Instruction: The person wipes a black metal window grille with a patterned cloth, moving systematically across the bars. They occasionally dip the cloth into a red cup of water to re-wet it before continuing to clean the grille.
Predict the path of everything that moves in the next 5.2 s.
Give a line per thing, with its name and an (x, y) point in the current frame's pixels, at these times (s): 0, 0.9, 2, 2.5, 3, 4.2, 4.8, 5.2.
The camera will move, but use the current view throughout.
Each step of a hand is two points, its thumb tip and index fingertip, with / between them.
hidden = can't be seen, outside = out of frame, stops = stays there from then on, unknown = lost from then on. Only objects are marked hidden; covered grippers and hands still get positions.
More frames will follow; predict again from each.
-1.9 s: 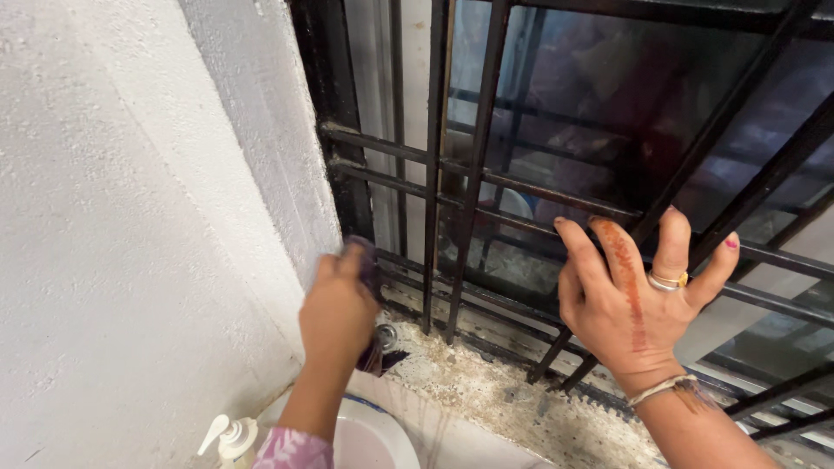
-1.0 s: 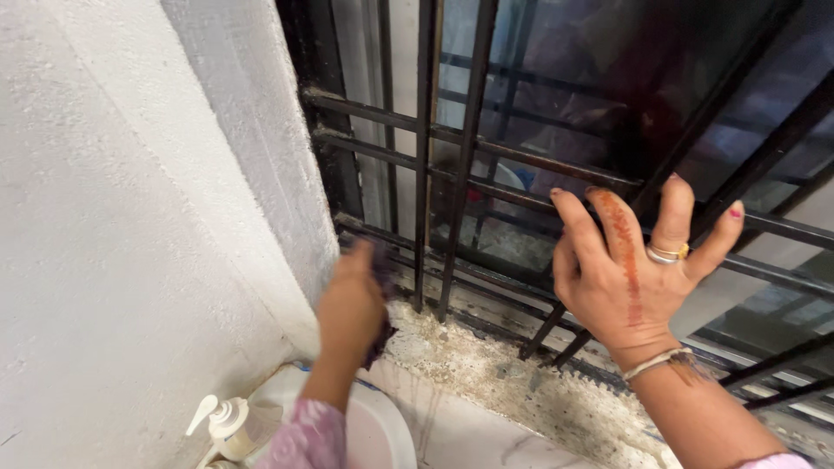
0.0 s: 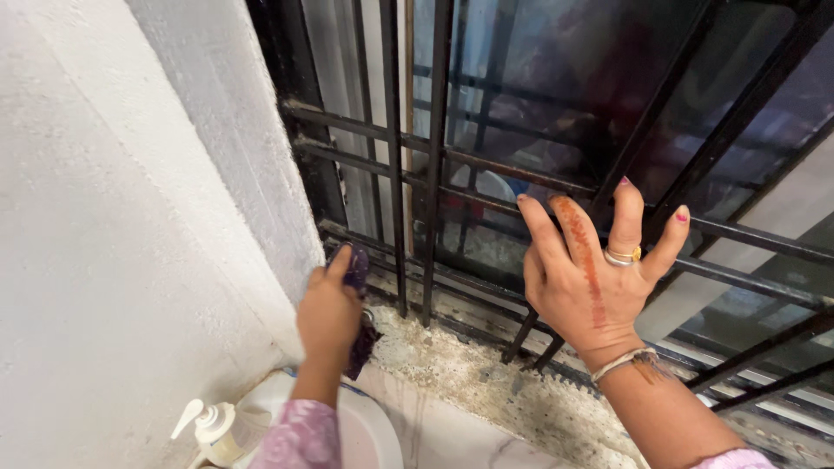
purple patterned cloth: (361, 300) (375, 322) (357, 282) (346, 292) (354, 300) (400, 310) (423, 318) (430, 330)
left hand: (353, 289)/(347, 249) (392, 292)/(399, 265) (374, 286)/(340, 274) (348, 303)/(342, 284) (350, 306)/(351, 290) (415, 314)/(399, 298) (437, 332)/(429, 319) (444, 341)/(436, 323)

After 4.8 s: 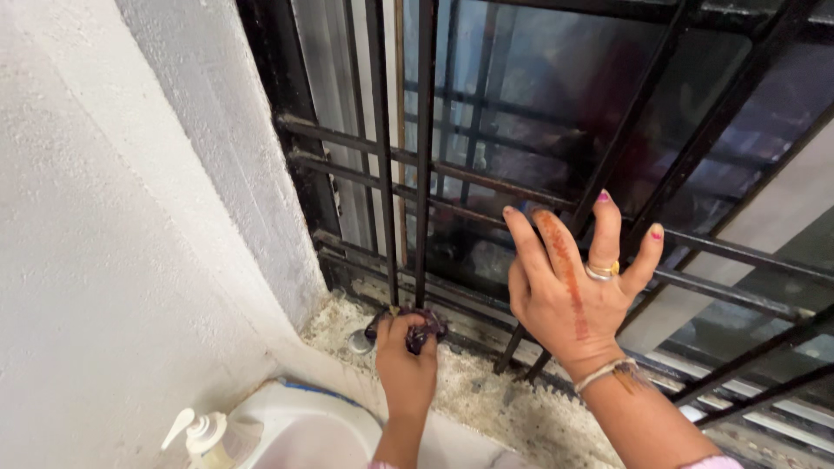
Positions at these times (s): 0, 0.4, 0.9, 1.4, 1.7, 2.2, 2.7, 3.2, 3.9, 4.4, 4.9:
purple patterned cloth: (417, 331) (423, 343) (494, 324) (451, 308) (513, 375) (513, 384) (511, 379) (514, 370) (550, 389) (543, 381) (529, 372)
left hand: (431, 345)/(422, 331) (437, 354)/(429, 336) (492, 356)/(500, 324) (473, 357)/(481, 312) (510, 370)/(505, 320) (507, 369)/(510, 325) (504, 363)/(517, 331) (522, 379)/(512, 323) (564, 408)/(538, 373) (566, 399)/(540, 341) (544, 394)/(530, 341)
right hand: (530, 250)/(514, 213) (527, 256)/(513, 215) (603, 387)/(615, 347) (602, 407)/(613, 347) (589, 433)/(581, 386) (565, 384)/(549, 300) (560, 391)/(556, 342) (568, 392)/(545, 328) (564, 406)/(568, 377) (580, 409)/(588, 360) (564, 351)/(549, 347)

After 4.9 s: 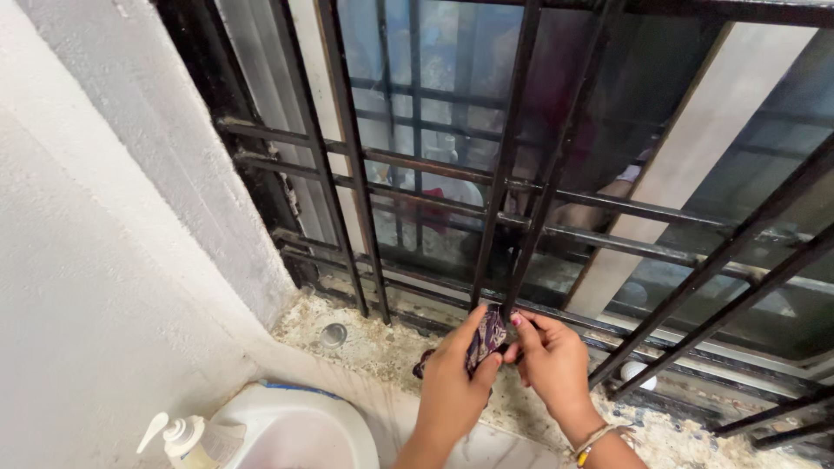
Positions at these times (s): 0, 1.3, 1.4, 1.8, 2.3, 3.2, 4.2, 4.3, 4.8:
purple patterned cloth: (483, 340) (491, 329) (503, 327) (490, 344) (525, 346) (520, 366) (518, 349) (517, 350) (529, 359)
left hand: (495, 357)/(479, 309) (501, 336)/(490, 309) (501, 328)/(494, 305) (467, 365)/(478, 334) (506, 317)/(498, 306) (494, 345)/(491, 339) (492, 350)/(486, 348) (499, 386)/(493, 382) (503, 344)/(491, 343)
right hand: (517, 318)/(505, 317) (521, 325)/(522, 326) (525, 327)/(532, 325) (527, 334)/(536, 332) (588, 393)/(587, 387) (559, 408)/(566, 399) (549, 387)/(559, 378) (534, 371)/(544, 364) (574, 405)/(578, 395)

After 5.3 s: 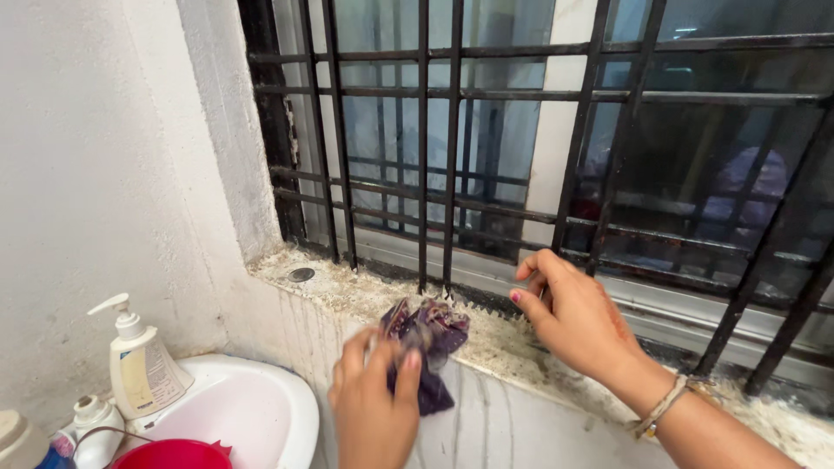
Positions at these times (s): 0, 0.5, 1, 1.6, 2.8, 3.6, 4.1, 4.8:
purple patterned cloth: (427, 341) (449, 230) (431, 281) (507, 270) (496, 308) (555, 283) (553, 311) (549, 347)
left hand: (413, 355)/(399, 344) (447, 138)/(431, 127) (451, 300)/(462, 269) (483, 226)/(497, 195) (462, 283)/(477, 273) (558, 282)/(567, 267) (558, 305)/(564, 291) (521, 317)/(521, 303)
right hand: (516, 294)/(526, 278) (557, 253)/(554, 206) (553, 248)/(547, 205) (590, 238)/(588, 189) (602, 249)/(595, 212) (604, 262)/(639, 231) (606, 265)/(637, 237) (592, 268)/(635, 233)

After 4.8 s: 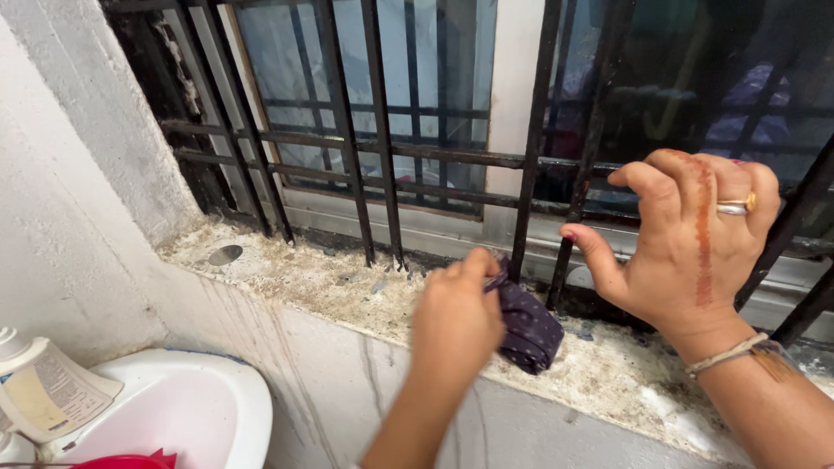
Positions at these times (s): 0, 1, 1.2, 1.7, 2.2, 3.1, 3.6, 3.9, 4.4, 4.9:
purple patterned cloth: (520, 323) (358, 315) (341, 259) (379, 410) (364, 363) (577, 252) (569, 275) (673, 215) (675, 232) (662, 244)
left hand: (486, 289)/(485, 272) (292, 279)/(279, 265) (386, 286)/(363, 273) (372, 299)/(364, 277) (366, 243)/(375, 230) (564, 262)/(567, 209) (577, 304)/(598, 275) (663, 193)/(675, 138) (650, 197)/(667, 153) (640, 239)/(639, 198)
right hand: (570, 227)/(626, 176) (564, 226)/(620, 183) (568, 224)/(622, 180) (570, 225)/(627, 179) (460, 374)/(491, 291) (730, 223)/(739, 155) (706, 226)/(722, 162) (820, 219)/outside outside outside

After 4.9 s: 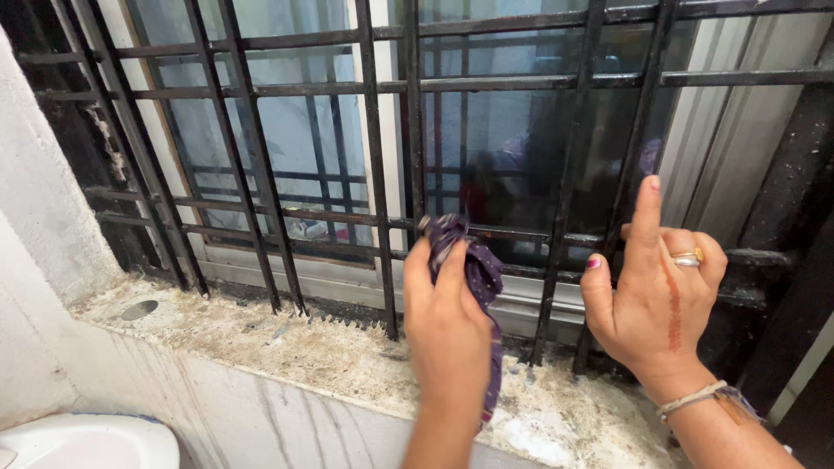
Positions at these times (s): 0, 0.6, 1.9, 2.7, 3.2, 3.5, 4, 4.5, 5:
purple patterned cloth: (480, 280) (540, 285) (465, 331) (440, 354) (587, 286) (592, 362) (571, 364) (590, 360) (590, 364)
left hand: (463, 277)/(461, 245) (525, 302)/(535, 267) (424, 272)/(415, 260) (395, 339)/(386, 313) (573, 293)/(595, 242) (558, 348)/(581, 314) (573, 380)/(578, 369) (578, 357)/(585, 340) (586, 365)/(580, 316)
right hand: (599, 258)/(650, 185) (597, 259)/(641, 185) (603, 260)/(640, 189) (594, 269)/(637, 193) (679, 274)/(695, 230) (674, 272)/(696, 234) stops

